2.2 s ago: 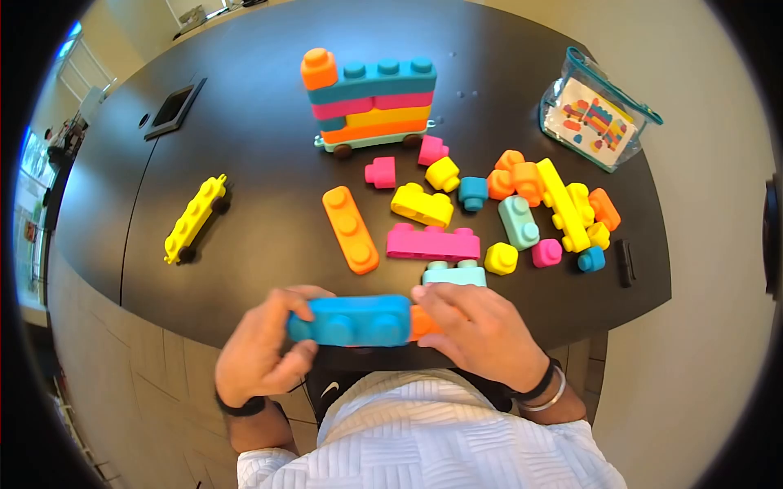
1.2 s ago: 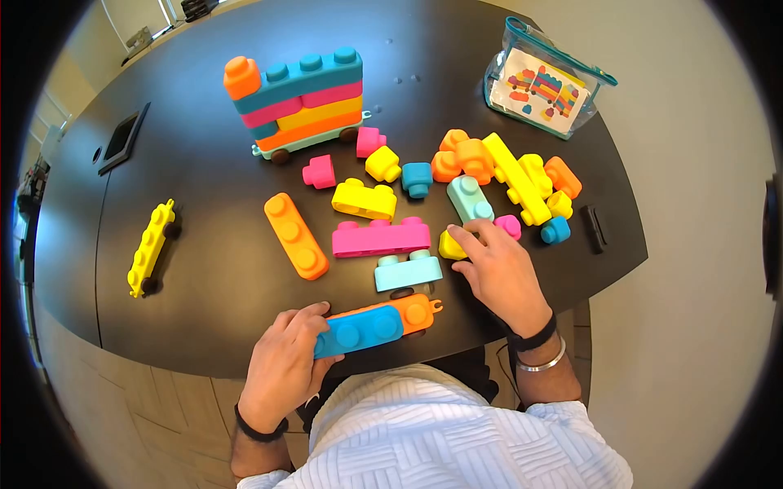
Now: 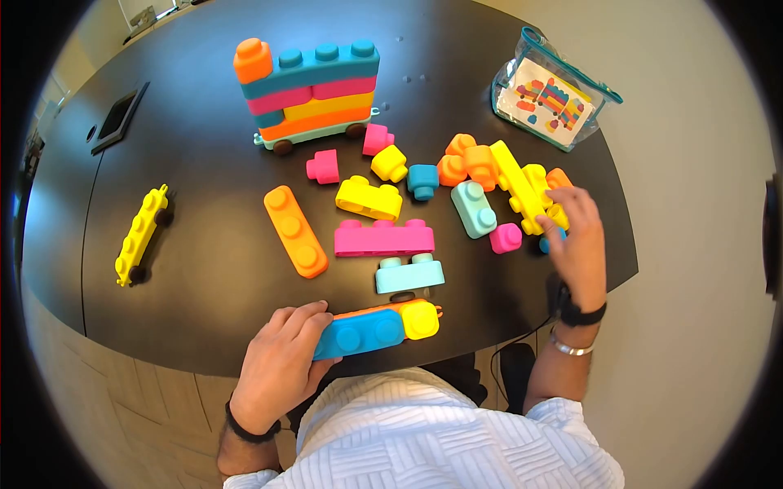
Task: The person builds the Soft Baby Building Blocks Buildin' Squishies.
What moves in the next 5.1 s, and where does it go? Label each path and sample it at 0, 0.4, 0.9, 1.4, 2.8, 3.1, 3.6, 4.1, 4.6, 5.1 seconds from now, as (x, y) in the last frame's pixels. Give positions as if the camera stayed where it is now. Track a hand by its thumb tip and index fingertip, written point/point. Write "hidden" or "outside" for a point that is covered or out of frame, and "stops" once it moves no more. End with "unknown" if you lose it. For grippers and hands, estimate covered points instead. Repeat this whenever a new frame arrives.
orange wheeled train base: hidden (375, 310) (335, 322) (351, 317) (366, 313) (356, 317) hidden hidden hidden hidden
blue three-stud block: hidden (357, 335) (324, 343) (372, 333) (378, 331) (363, 323) hidden hidden hidden hidden
orange two-stud block: (559, 181) (563, 183) (388, 339) (331, 350) (340, 345) (336, 345) (351, 347) (341, 347) (364, 345) (360, 346)
orange two-stud block: (482, 166) (482, 166) (482, 166) (482, 166) (439, 298) (389, 335) (416, 330) (425, 329) (433, 328) (442, 327)
yellow single-stud block: (389, 163) (389, 163) (389, 163) (389, 163) (389, 163) (389, 163) (379, 154) (382, 333) (407, 326) (409, 336)
right hand: (542, 213)/(549, 190) (561, 192)/(560, 176) (413, 378)/(425, 312) (401, 348)/(400, 331) (488, 317)/(429, 323) (407, 361)/(368, 331) (393, 170)/(378, 162) (384, 356)/(360, 334) (392, 358)/(379, 330) (447, 290)/(457, 229)

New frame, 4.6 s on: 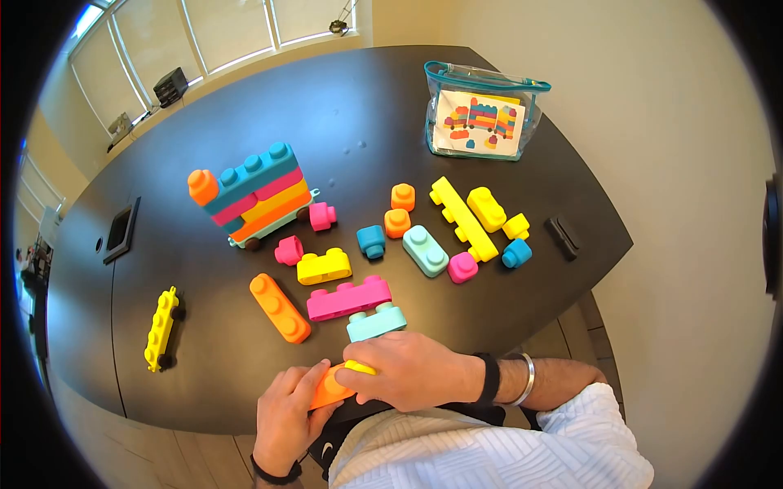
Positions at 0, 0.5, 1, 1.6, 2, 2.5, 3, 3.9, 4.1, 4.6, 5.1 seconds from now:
orange two-stud block: (388, 367) (395, 365) (390, 367) (380, 381) (369, 379) (380, 373) (377, 368) (367, 370) (360, 369) hidden hidden
yellow single-stud block: (358, 368) (366, 376) (359, 379) (360, 380) (345, 382) (346, 382) (349, 378) (348, 380) (349, 378) stops
yellow two-stud block: (486, 208) (486, 208) (471, 186) (314, 401) (303, 393) stops
blue single-stud block: (371, 241) (371, 241) (371, 241) (371, 241) (371, 241) (371, 241) (371, 241) (375, 342) (381, 370) (389, 366) (391, 365)
long yellow four-stud block: (464, 219) (464, 219) (464, 219) (464, 219) (464, 219) (464, 219) (464, 219) (464, 219) (464, 219) (464, 219) (456, 190)
left hand: (341, 402)/(325, 362) (339, 402)/(324, 361) (299, 430)/(220, 355) (313, 405)/(311, 369) (310, 401)/(290, 374) (318, 401)/(290, 366) (322, 402)/(292, 371) (310, 401)/(290, 373) (316, 402)/(289, 374) (316, 402)/(296, 371) (311, 404)/(295, 370)
right hand: (364, 397)/(343, 375) (380, 334)/(365, 284) (472, 206)/(475, 163) (379, 396)/(356, 357) (369, 393)/(352, 355) (460, 272)/(449, 258) (443, 284)/(441, 250) (387, 355)/(367, 332) (396, 383)/(366, 363) (415, 307)/(398, 256) (468, 226)/(465, 198)

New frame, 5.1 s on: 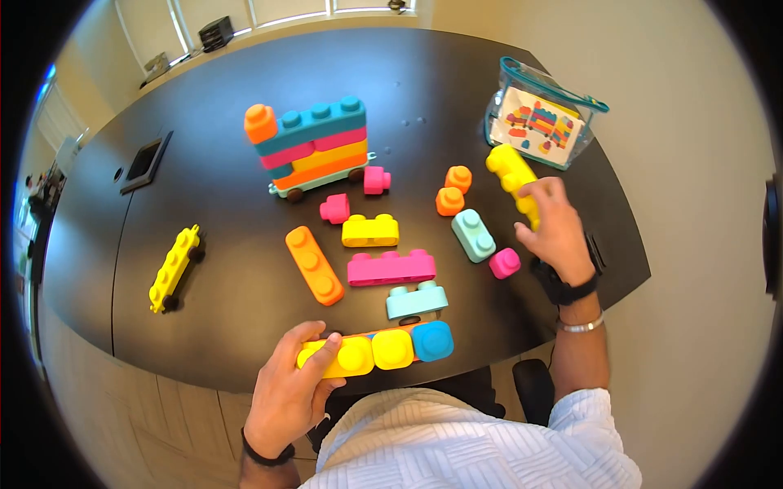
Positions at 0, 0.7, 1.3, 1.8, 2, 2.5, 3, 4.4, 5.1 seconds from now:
orange wheeled train base: (373, 334) (370, 333) (368, 325) (384, 327) (381, 326) (371, 328) (373, 332) hidden (444, 343)
yellow single-stud block: (393, 348) hidden hidden hidden hidden hidden hidden hidden (467, 321)
yellow two-stud block: (339, 357) hidden hidden hidden hidden hidden hidden hidden (461, 369)
blue single-stud block: (432, 341) hidden hidden hidden hidden hidden hidden hidden (475, 287)
long yellow four-stud block: (517, 183) (385, 359) (380, 344) (393, 346) (391, 346) (329, 361) (332, 364) (414, 385) (471, 378)
light blue two-stud block: (472, 235) (472, 235) (472, 235) (472, 235) (472, 226) (389, 350) (394, 353) (459, 340) (500, 340)
pink single-stud block: (504, 263) (504, 263) (504, 263) (504, 263) (504, 263) (504, 263) (504, 263) (504, 279) (516, 271)
left hand: (339, 372)/(332, 333) (341, 364)/(317, 329) (349, 372)/(316, 331) (353, 372)/(329, 334) (355, 375)/(325, 335) (361, 378)/(331, 336) (357, 376)/(334, 333) (390, 406)/(376, 340) (395, 406)/(398, 359)
right hand: (521, 220)/(525, 193) (425, 390)/(385, 350) (420, 373)/(388, 323) (475, 233)/(488, 202) (477, 248)/(484, 224) (423, 369)/(392, 352) (427, 375)/(401, 365) (502, 306)/(475, 277) (496, 371)/(497, 291)

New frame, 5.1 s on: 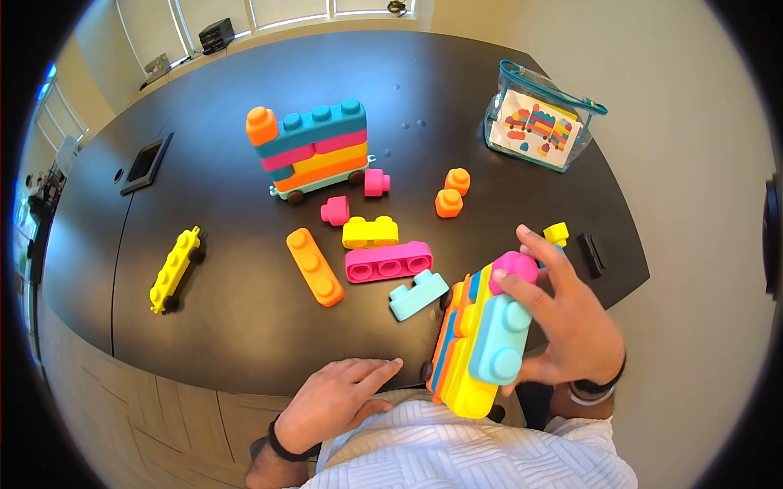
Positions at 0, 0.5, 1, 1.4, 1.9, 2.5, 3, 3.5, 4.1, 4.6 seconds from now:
orange wheeled train base: (444, 342) (463, 296) (510, 211) stops
blue three-stud block: (449, 357) (466, 298) (517, 212) stops
orange two-stud block: (460, 361) (471, 307) (525, 203) stops
yellow two-stud block: (461, 368) (510, 263) (533, 194) stops
long yellow four-stud block: (472, 377) (489, 296) (546, 175) stops
light blue two-stud block: (500, 339) (523, 254) (564, 146) stops
pink single-stud block: (515, 271) (545, 204) (572, 124) stops
yellow wheeled train base: (175, 269) (175, 269) (175, 269) (175, 269) (176, 270) (285, 377) (393, 360) (390, 348) stops
pink three-stud block: (388, 262) (388, 262) (388, 262) (388, 262) (388, 262) (388, 262) (388, 262) (384, 265) (474, 261) (462, 282)
left hand: (395, 406)/(399, 360) (378, 395)/(378, 352) (371, 390)/(369, 347) (280, 353)/(258, 304) (174, 308)/(154, 280) (220, 364)/(224, 362) (325, 371)/(326, 366) (322, 371)/(316, 362) (314, 253)/(320, 209) (338, 241)/(344, 206)
right hand: (496, 371)/(497, 291) (515, 284)/(536, 196) (547, 253)/(568, 194) (522, 291)/(529, 233) (507, 298)/(512, 249) (485, 311)/(484, 267) (445, 325)/(433, 282) (417, 269)/(410, 245) (497, 277)/(501, 253) (482, 295)/(487, 263)

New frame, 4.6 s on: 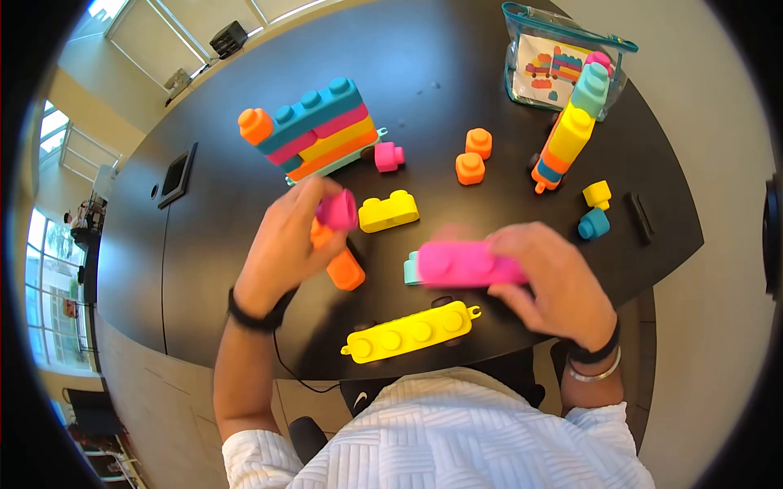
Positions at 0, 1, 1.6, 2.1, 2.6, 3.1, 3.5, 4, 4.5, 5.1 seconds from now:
yellow wheeled train base: (410, 331) (394, 321) (412, 317) (409, 317) (390, 326) (406, 327) (404, 323) (405, 320) (401, 310) (380, 314)
pink three-stud block: (471, 264) (405, 338) (410, 337) (410, 337) (398, 346) (395, 347) (393, 345) (389, 344) (385, 333) (369, 333)
pink single-stud block: (338, 210) hidden hidden hidden hidden hidden hidden hidden (350, 337) (337, 341)
light blue two-stud block: (412, 268) (412, 268) (420, 262) (429, 268) (406, 325) (412, 351) (412, 342) (428, 338) (422, 323) (403, 328)
yellow single-stud block: (597, 194) (597, 194) (597, 194) (597, 194) (597, 194) (597, 194) (597, 194) (597, 194) (592, 188) (451, 241)
left hand: (339, 228)/(339, 191) (380, 367)/(364, 316) (373, 356)/(366, 321) (373, 356)/(366, 320) (367, 360)/(370, 324) (364, 362)/(371, 327) (365, 359)/(370, 322) (368, 358)/(367, 325) (373, 353)/(360, 320) (362, 354)/(337, 312)
right hand: (500, 276)/(498, 240) (427, 359)/(396, 332) (440, 297)/(428, 256) (457, 280)/(440, 252) (421, 366)/(427, 314) (432, 369)/(429, 349) (431, 353)/(428, 333) (451, 326)/(474, 273) (561, 216)/(575, 191) (462, 280)/(426, 274)

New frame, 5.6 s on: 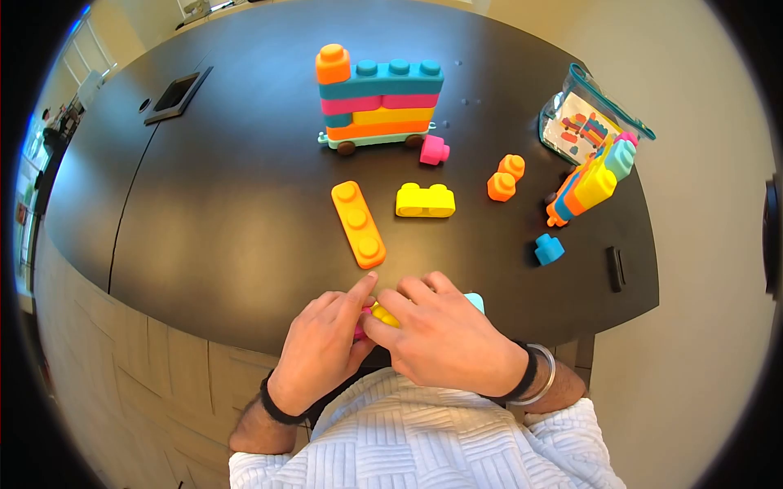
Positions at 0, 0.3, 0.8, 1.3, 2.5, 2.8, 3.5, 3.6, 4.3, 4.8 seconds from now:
yellow wheeled train base: (409, 299) (408, 300) (406, 300) (406, 300) hidden hidden hidden hidden (306, 245) (271, 161)
pink three-stud block: hidden hidden hidden hidden hidden hidden hidden hidden (296, 242) (267, 151)
pink single-stud block: (362, 325) (360, 324) (361, 323) (361, 325) hidden hidden hidden hidden hidden (225, 180)
light blue two-stud block: (472, 303) (461, 307) (442, 313) (440, 314) (393, 314) (392, 321) (348, 276) (342, 269) (305, 228) (266, 134)
yellow single-stud block: (385, 315) (381, 328) (388, 319) (386, 319) (371, 307) (368, 307) (360, 307) (356, 306) (232, 248) (229, 157)
orange single-stud block: (500, 186) (500, 186) (500, 186) (498, 184) (400, 313) (397, 309) (396, 312) (398, 310) (241, 226) (237, 130)
orange single-stud block: (511, 166) (511, 166) (511, 166) (501, 167) (439, 313) (437, 313) (435, 319) (441, 310) (281, 208) (258, 112)
left hand: (373, 334)/(371, 273) (370, 333)/(363, 267) (368, 336)/(367, 294) (363, 333)/(365, 301) (346, 321)/(352, 289) (346, 319)/(349, 289) (350, 321)/(349, 287) (348, 322)/(344, 288) (259, 263)/(249, 226) (245, 179)/(232, 160)
right hand: (402, 341)/(377, 318) (395, 346)/(363, 294) (505, 212)/(505, 149) (501, 200)/(491, 159) (445, 346)/(386, 330) (418, 344)/(374, 311) (402, 355)/(379, 273) (418, 369)/(403, 257) (488, 308)/(501, 251) (482, 318)/(490, 269)

